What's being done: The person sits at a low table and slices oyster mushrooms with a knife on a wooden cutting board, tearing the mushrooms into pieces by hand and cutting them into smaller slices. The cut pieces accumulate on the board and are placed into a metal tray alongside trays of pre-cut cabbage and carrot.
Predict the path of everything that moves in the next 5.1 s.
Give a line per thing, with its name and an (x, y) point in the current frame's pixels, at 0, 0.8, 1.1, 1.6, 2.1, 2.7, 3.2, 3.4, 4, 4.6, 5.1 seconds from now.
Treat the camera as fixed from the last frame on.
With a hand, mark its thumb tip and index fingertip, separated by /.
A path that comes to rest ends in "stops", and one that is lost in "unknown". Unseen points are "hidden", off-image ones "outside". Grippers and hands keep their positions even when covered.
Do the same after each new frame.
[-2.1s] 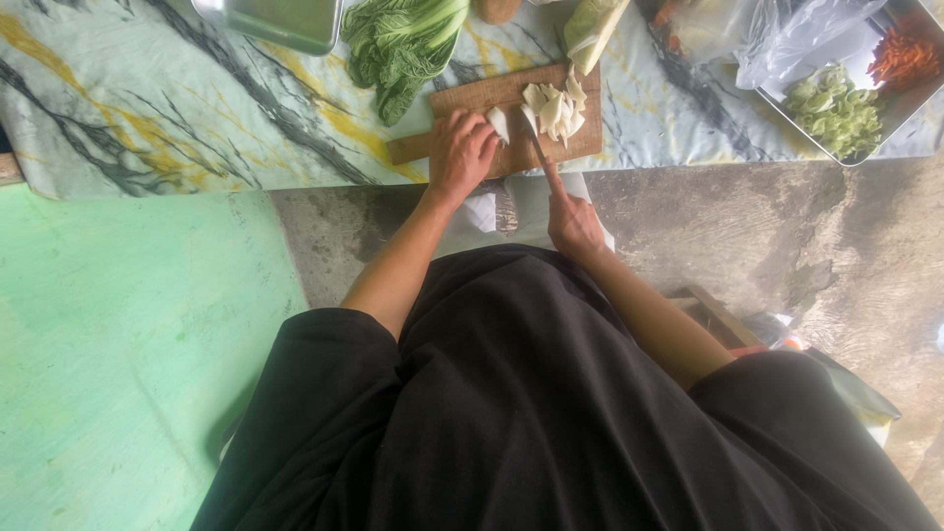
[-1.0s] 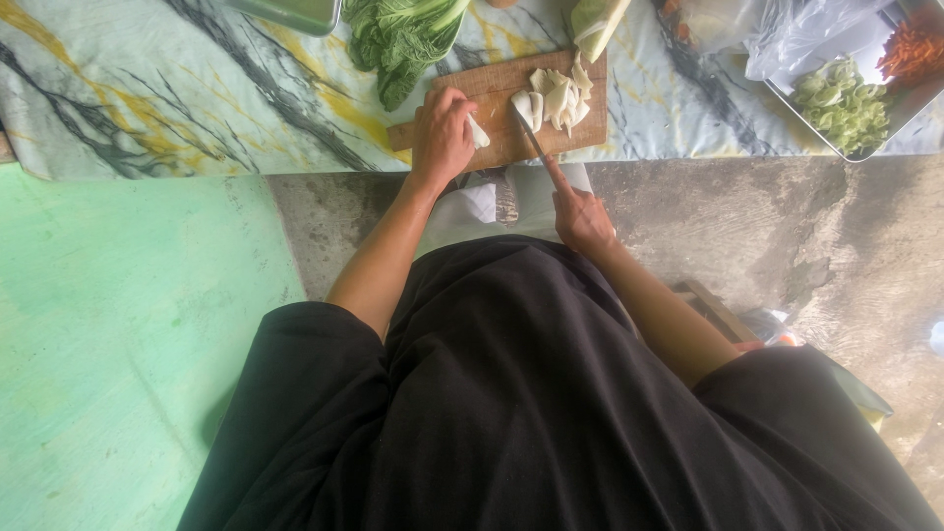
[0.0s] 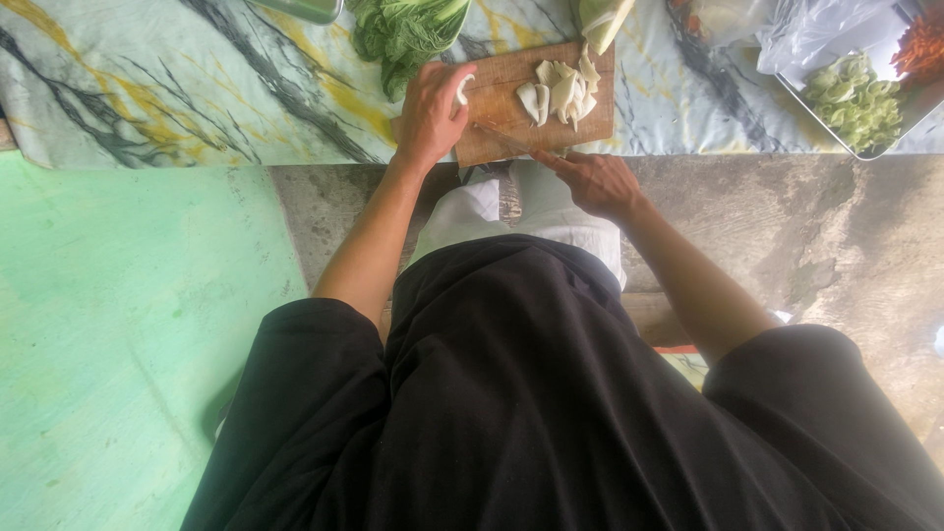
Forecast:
kitchen knife: (512, 142) (539, 153) (531, 155) (534, 146) (528, 149) (502, 149) stops
left hand: (464, 106)/(471, 63) (481, 144)/(488, 121) (490, 147)/(497, 124) (480, 146)/(477, 121) (462, 142)/(454, 118) (471, 142)/(471, 126) (477, 135)/(479, 128) (480, 133)/(483, 125) (488, 144)/(474, 117) (467, 136)/(476, 123) (481, 137)/(478, 125)
right hand: (559, 165)/(534, 151) (586, 200)/(571, 169) (573, 202)/(557, 176) (553, 203)/(553, 163) (550, 202)/(549, 160) (522, 196)/(526, 154) stops

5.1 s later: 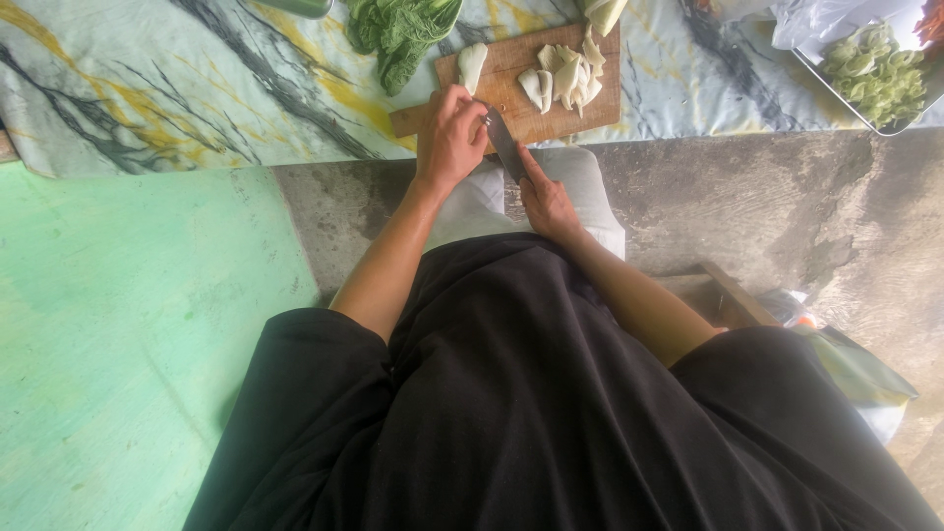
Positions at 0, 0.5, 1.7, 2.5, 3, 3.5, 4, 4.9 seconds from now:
kitchen knife: (503, 143) (523, 132) (513, 148) (801, 73) (836, 42) (845, 47) (841, 47) (829, 50)
left hand: (484, 127)/(481, 114) (485, 104)/(479, 103) (494, 114)/(489, 112) outside (773, 76)/(828, 14) outside outside outside
right hand: (525, 185)/(524, 140) (541, 182)/(546, 138) (534, 189)/(534, 146) (753, 149)/(808, 100) (811, 117)/(848, 63) (828, 123)/(863, 66) (822, 127)/(865, 65) (798, 121)/(854, 59)

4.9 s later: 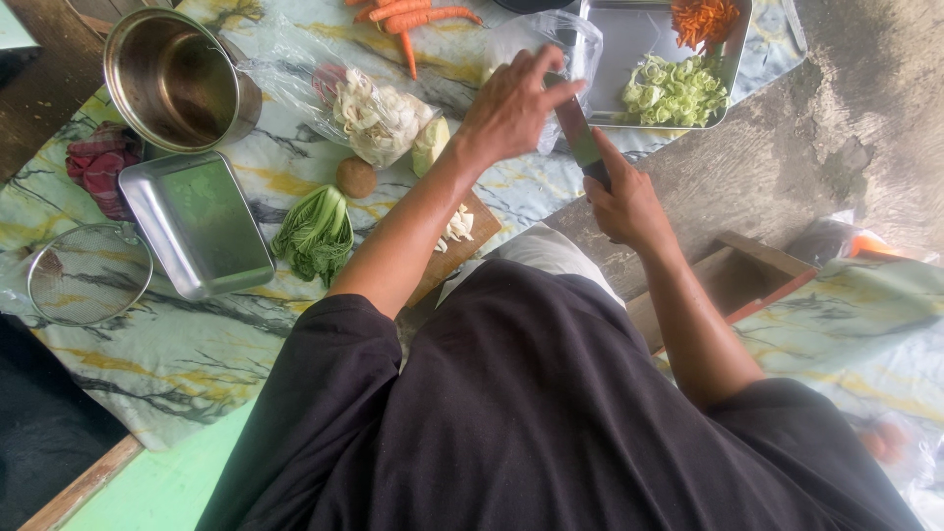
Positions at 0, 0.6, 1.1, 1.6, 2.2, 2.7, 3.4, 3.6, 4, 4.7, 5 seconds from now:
kitchen knife: (577, 130) (576, 123) (579, 121) (577, 111) (589, 131) (597, 129) (479, 188) (447, 224) (442, 257) (431, 256) (434, 256)
white oyster mushroom piece: (377, 248) (377, 248) (377, 248) (377, 248) (377, 248) (377, 248) (377, 248) (377, 248) (378, 246) (403, 241) (404, 239)
left hand: (538, 102)/(574, 80) (526, 83)/(517, 86) (543, 89)/(525, 74) (561, 93)/(536, 38) (533, 71)/(538, 55) (540, 61)/(547, 41) (376, 245)/(370, 256) (368, 290)/(359, 271) (396, 259)/(378, 242) (412, 253)/(402, 253) (417, 251)/(403, 253)
right hand: (590, 180)/(599, 124) (588, 183)/(600, 125) (587, 184)/(602, 125) (590, 186)/(604, 122) (599, 195)/(617, 135) (603, 196)/(623, 136) (509, 239)/(503, 187) (486, 265)/(470, 219) (481, 281)/(457, 250) (468, 280)/(439, 252) (469, 275)/(443, 251)

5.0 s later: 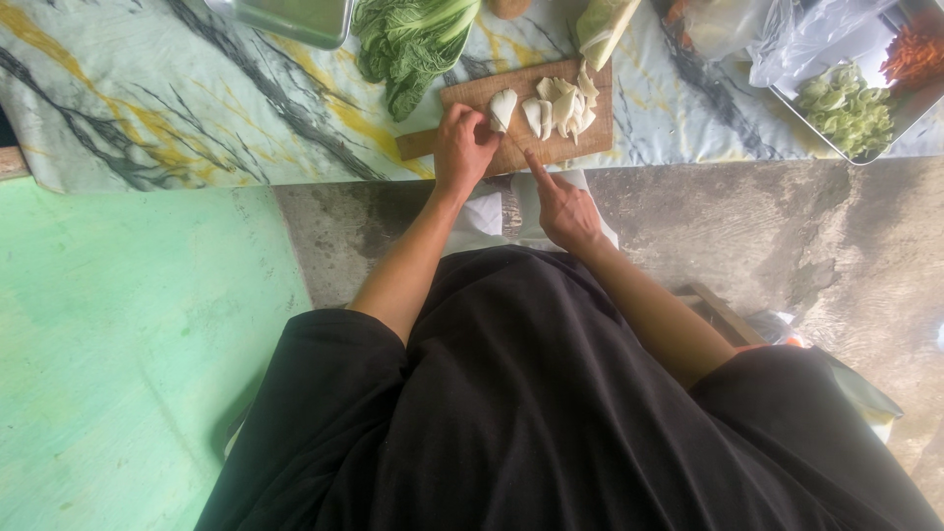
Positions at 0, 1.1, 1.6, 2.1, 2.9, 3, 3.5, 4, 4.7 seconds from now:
kitchen knife: (519, 148) (560, 140) (578, 138) (546, 146) (517, 140) (517, 141) (517, 139) (521, 149) (596, 143)
white oyster mushroom piece: (501, 109) (509, 125) (508, 116) (509, 127) (509, 119) (509, 120) (508, 116) (511, 118) (512, 90)
left hand: (497, 133)/(483, 127) (510, 121)/(510, 102) (511, 115)/(518, 93) (499, 123)/(488, 107) (502, 142)/(503, 134) (501, 144)/(502, 134) (501, 140)/(503, 131) (500, 141)/(502, 132) (511, 103)/(507, 71)
right hand: (542, 188)/(533, 147) (570, 189)/(580, 143) (581, 190)/(596, 144) (562, 194)/(565, 150) (548, 198)/(534, 152) (547, 198)/(533, 152) (545, 193)/(529, 143) (548, 196)/(536, 148) (601, 198)/(615, 154)

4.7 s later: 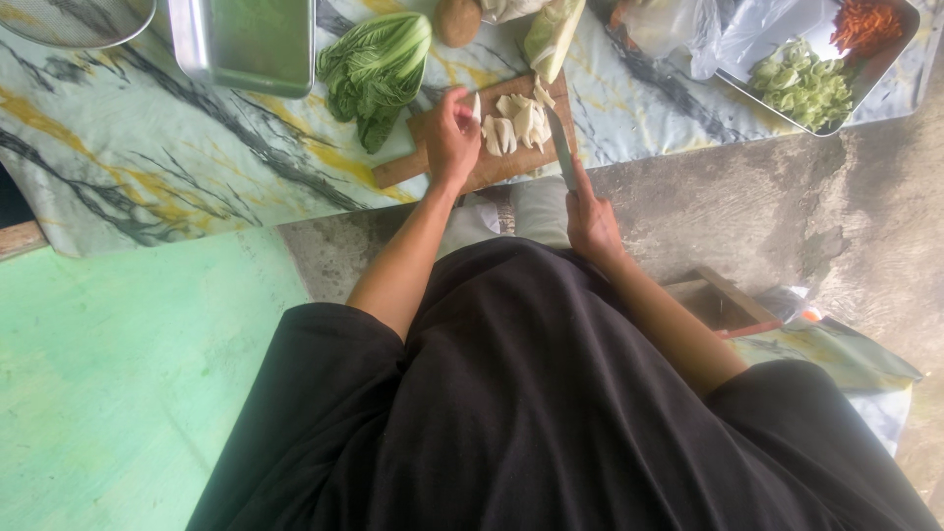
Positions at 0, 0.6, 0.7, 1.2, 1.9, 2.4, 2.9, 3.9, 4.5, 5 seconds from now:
kitchen knife: (561, 146) (571, 131) (570, 126) (586, 130) (591, 130) (599, 131) (597, 129) (589, 145) (599, 140) (609, 139)
white oyster mushroom piece: (475, 108) (509, 110) (516, 108) hidden hidden hidden hidden hidden hidden hidden
left hand: (477, 119)/(468, 91) (508, 114)/(507, 91) (515, 115)/(515, 91) (525, 96)/(539, 86) (520, 93)/(526, 83) (534, 95)/(534, 82) (521, 98)/(517, 98) (513, 111)/(515, 112) (640, 64)/(650, 56) (720, 7)/outside
right hand: (573, 198)/(580, 155) (585, 183)/(586, 141) (587, 178)/(585, 138) (600, 181)/(599, 138) (602, 188)/(608, 143) (605, 186)/(613, 139) (603, 184)/(613, 137) (595, 195)/(601, 150) (601, 200)/(615, 156) (604, 202)/(625, 157)

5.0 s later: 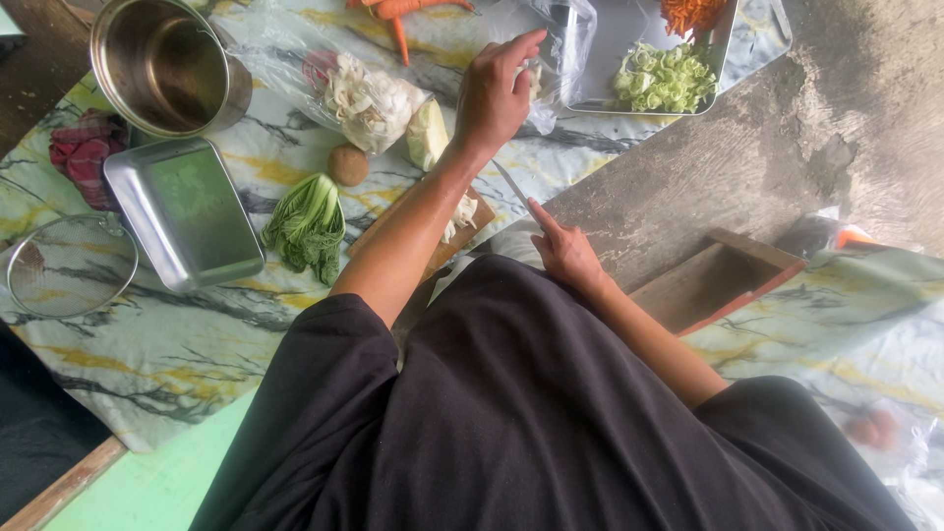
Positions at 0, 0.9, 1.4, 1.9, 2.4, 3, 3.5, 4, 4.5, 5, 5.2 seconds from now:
kitchen knife: (513, 187) (459, 217) (456, 228) (482, 192) (489, 136) (412, 159) (358, 215) (375, 193) (398, 213) (437, 233) (435, 239)
oyster mushroom cluster: hidden hidden hidden (352, 71) (307, 57) (368, 226) (356, 272) (357, 258) (385, 224) (378, 212) (380, 215)
left hand: (527, 67)/(539, 29) (351, 219)/(316, 190) (368, 204)/(336, 175) (367, 87)/(360, 84) (277, 83)/(290, 79) (346, 244)/(348, 231) (360, 303)/(351, 263) (381, 273)/(377, 250) (401, 233)/(398, 225) (381, 230)/(350, 225) (384, 240)/(380, 233)
right hand: (534, 239)/(534, 196) (490, 252)/(471, 214) (483, 266)/(470, 223) (511, 232)/(499, 185) (522, 178)/(505, 124) (440, 226)/(431, 207) (374, 284)/(377, 273) (379, 260)/(392, 261) (437, 246)/(416, 209) (467, 266)/(450, 227) (463, 270)/(446, 232)

